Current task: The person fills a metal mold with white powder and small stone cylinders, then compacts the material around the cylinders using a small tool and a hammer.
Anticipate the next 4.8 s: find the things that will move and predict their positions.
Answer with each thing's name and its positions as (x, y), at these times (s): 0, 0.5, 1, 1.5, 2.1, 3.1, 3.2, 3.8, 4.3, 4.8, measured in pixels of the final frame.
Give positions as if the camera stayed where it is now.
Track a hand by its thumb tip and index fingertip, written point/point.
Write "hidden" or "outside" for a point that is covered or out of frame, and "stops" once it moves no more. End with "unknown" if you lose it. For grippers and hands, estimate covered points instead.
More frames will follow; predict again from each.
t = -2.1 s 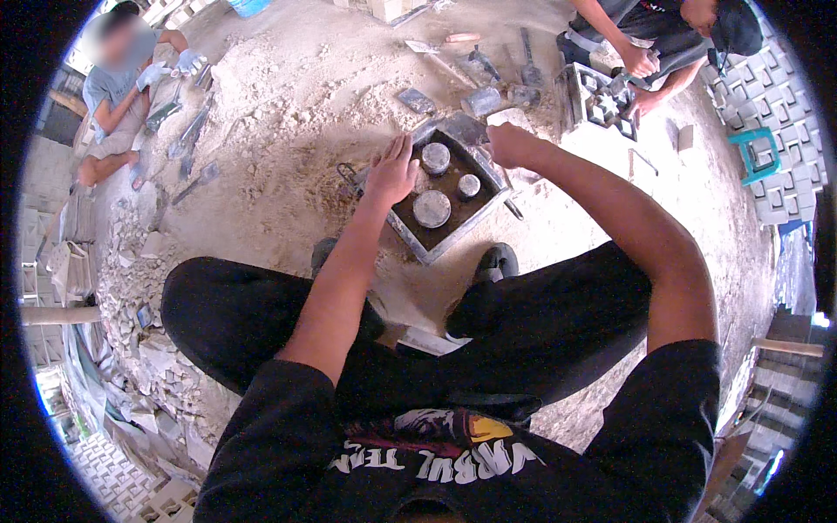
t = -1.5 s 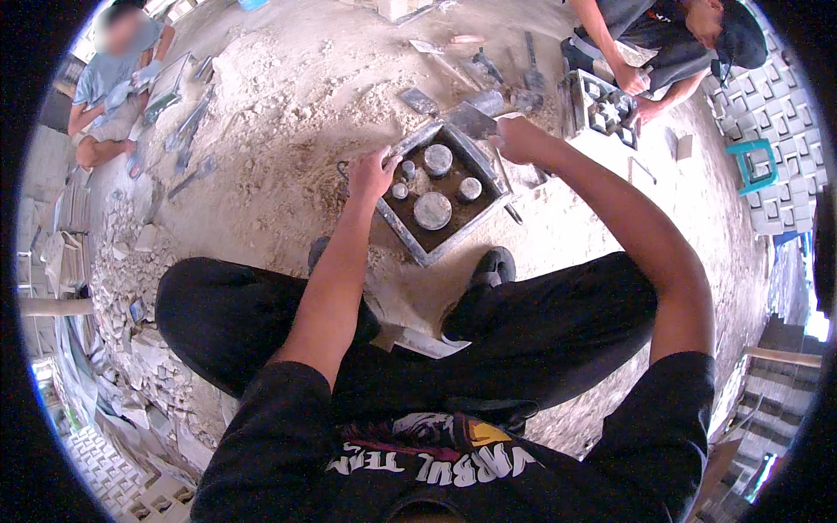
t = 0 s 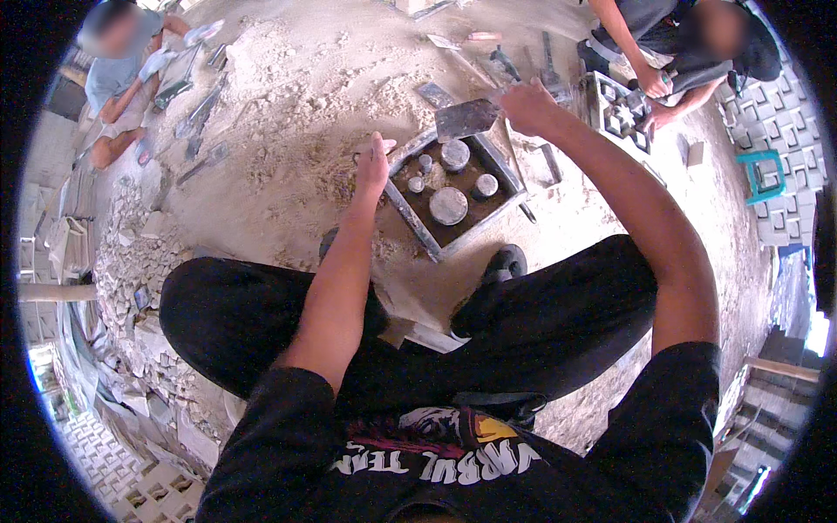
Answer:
flat metal trowel: (476, 116) (435, 122) (424, 118) (458, 110) (448, 98) (389, 113) stops
metal tamper with block head: (439, 98) (439, 98) (439, 98) (439, 98) (439, 98) (439, 98) (467, 93) (535, 89) (504, 117) (503, 97)
left hand: (376, 135)/(393, 144) (355, 136)/(386, 143) (348, 142)/(379, 143) (382, 150)/(380, 150) (415, 129)/(405, 137) (408, 130)/(398, 143) (409, 128)/(398, 142) (445, 91)/(434, 87) (439, 93)/(441, 86) (428, 194)/(452, 164)
right hand: (513, 114)/(505, 106) (469, 106)/(454, 104) (449, 109)/(435, 103) (493, 104)/(482, 92) (470, 107)/(475, 96) (485, 125)/(484, 114) (484, 113)/(488, 98) (536, 49)/(528, 76) (493, 86)/(501, 99) (508, 97)/(513, 115)

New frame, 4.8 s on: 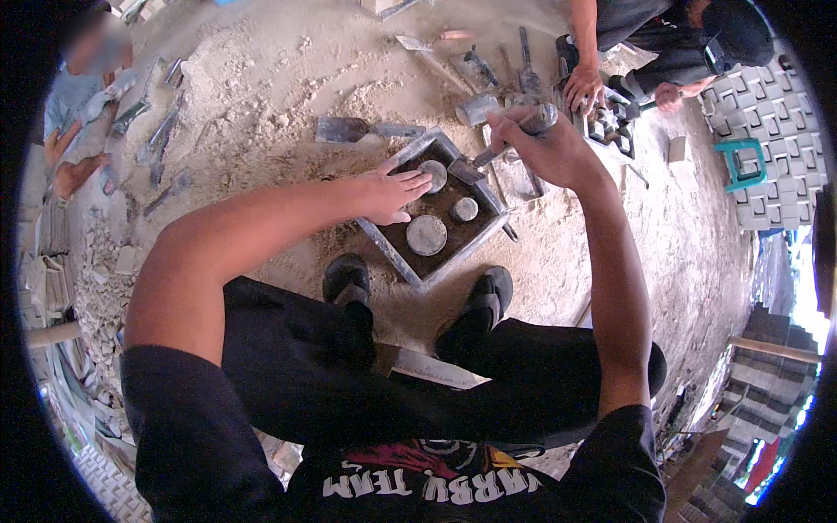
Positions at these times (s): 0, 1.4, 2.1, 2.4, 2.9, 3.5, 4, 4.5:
metal tamper with block head: (497, 148) (511, 122) (482, 125) (490, 132) (506, 146) (524, 180) (546, 209) (542, 221)
left hand: (403, 219)/(428, 185) (390, 217)/(431, 184) (387, 211)/(430, 181) (387, 210)/(429, 181) (388, 212)/(430, 182) (391, 209)/(432, 180) (391, 212)/(431, 180) (405, 212)/(437, 179)
right hand: (494, 125)/(498, 142) (470, 112)/(465, 123) (449, 120)/(449, 130) (460, 127)/(461, 135) (474, 128)/(473, 142) (494, 139)/(488, 161) (513, 149)/(511, 179) (522, 144)/(513, 174)

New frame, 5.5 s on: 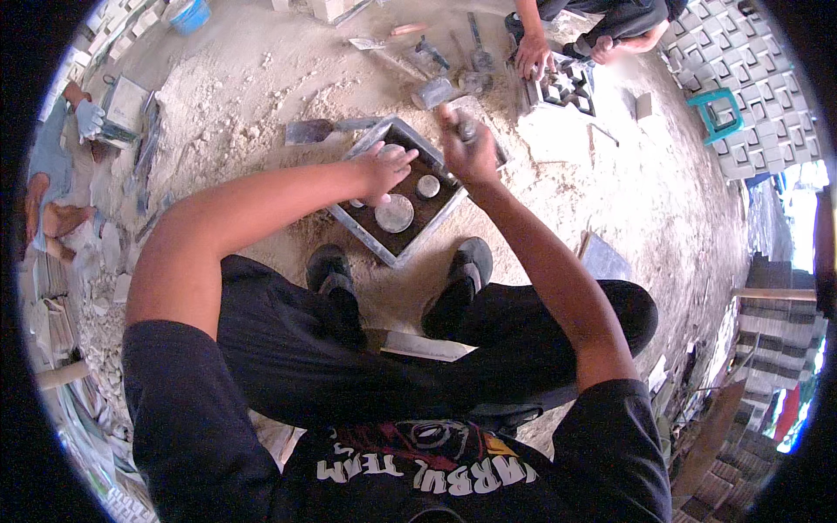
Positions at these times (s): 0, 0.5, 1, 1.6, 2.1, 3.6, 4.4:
metal tamper with block head: (460, 139) (448, 127) (429, 105) (414, 116) (438, 125) (431, 154) (391, 169)
left hand: (383, 201)/(407, 166) (375, 197)/(390, 157) (383, 202)/(395, 163) (389, 202)/(395, 161) (380, 160)/(374, 147) (360, 160)/(361, 156) (359, 140)/(356, 138)
right hand: (450, 101)/(453, 128) (436, 81)/(437, 110) (417, 69)/(411, 92) (400, 79)/(406, 104) (431, 85)/(432, 116) (431, 120)/(429, 134) (376, 136)/(386, 155)

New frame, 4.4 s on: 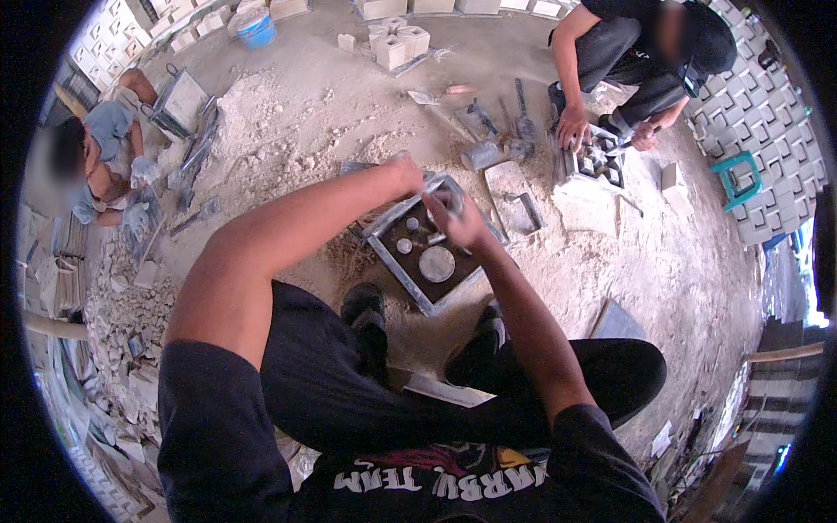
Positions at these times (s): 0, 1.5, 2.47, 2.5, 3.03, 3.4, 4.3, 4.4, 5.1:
metal tamper with block head: (445, 222) (448, 217) (455, 217) (457, 216) (470, 219) (480, 228) (493, 250) (499, 243) (497, 260)
left hand: (411, 190)/(408, 187) (384, 197)/(389, 193) (388, 204)/(391, 201) (390, 205)/(394, 202) (396, 213)/(395, 206) (415, 213)/(415, 204) (416, 234)/(413, 225) (424, 233)/(420, 225) (422, 243)/(420, 233)
right hand: (435, 191)/(441, 209) (438, 187)/(440, 209) (461, 160)/(458, 191) (463, 161)/(459, 192) (473, 174)/(467, 200) (473, 185)/(475, 209) (501, 211)/(505, 241) (503, 214)/(505, 244) (486, 238)/(488, 258)

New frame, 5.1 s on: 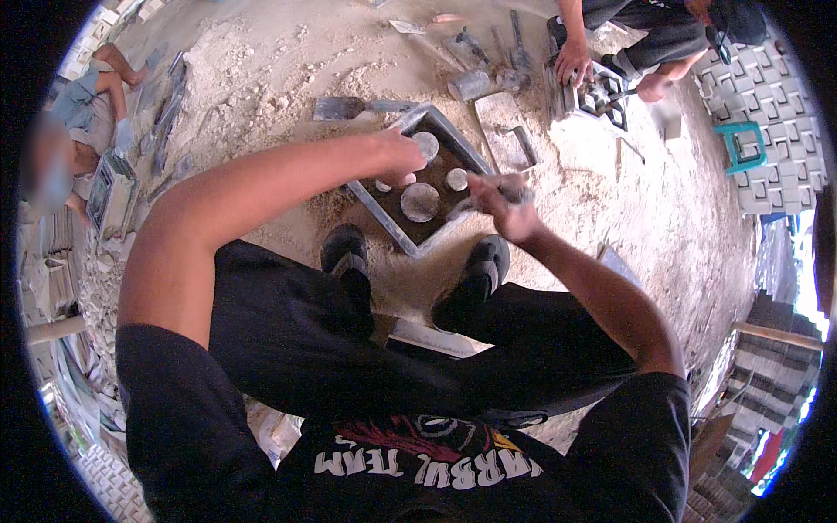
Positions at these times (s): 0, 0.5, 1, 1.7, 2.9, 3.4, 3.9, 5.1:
metal tamper with block head: (487, 199) (464, 221) (445, 225) (448, 248) (480, 192) (501, 170) (504, 170) (506, 165)
left hand: (404, 180)/(402, 168) (399, 215)/(430, 194) (401, 215)/(420, 198) (389, 209)/(421, 198) (387, 218)/(417, 198) (401, 225)/(414, 200) (397, 221)/(415, 199) (398, 213)/(413, 199)
right hand: (474, 174)/(477, 196) (455, 211)/(465, 232) (432, 219)/(446, 242) (421, 264)/(439, 272) (473, 180)/(488, 210) (509, 146)/(512, 179) (520, 145)/(520, 174) (522, 125)/(513, 153)

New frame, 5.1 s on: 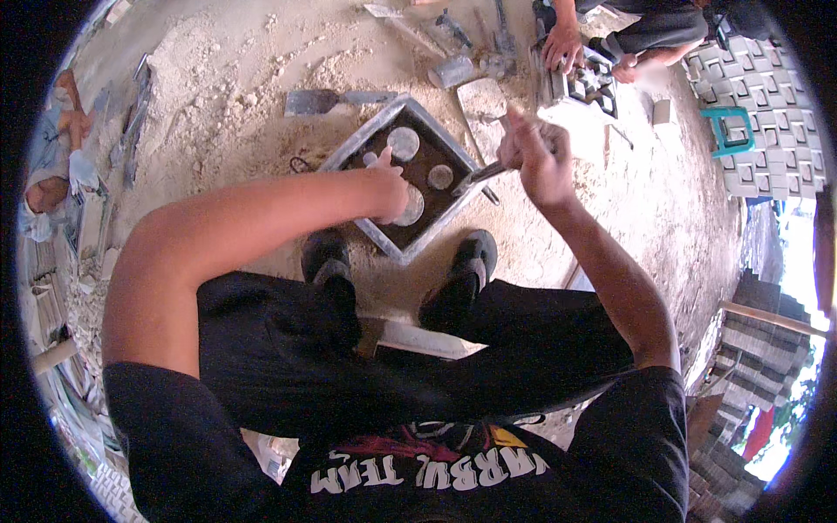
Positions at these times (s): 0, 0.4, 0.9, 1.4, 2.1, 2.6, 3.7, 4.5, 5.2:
metal tamper with block head: (497, 167) (497, 166) (501, 171) (502, 182) (474, 209) (472, 205) (491, 165) (496, 177) (480, 170)
left hand: (379, 214)/(394, 197) (369, 213)/(396, 195) (384, 196)/(413, 181) (398, 174)/(404, 166) (382, 182)/(387, 176) (386, 184)/(393, 175) (417, 68)/(411, 52) outside (392, 162)/(398, 157)
right hand: (515, 124)/(504, 154) (509, 113)/(502, 144) (518, 126)/(512, 157) (522, 140)/(518, 174) (479, 162)/(482, 199) (473, 161)/(473, 197) (522, 97)/(509, 129) (527, 128)/(512, 149) (493, 121)/(481, 147)

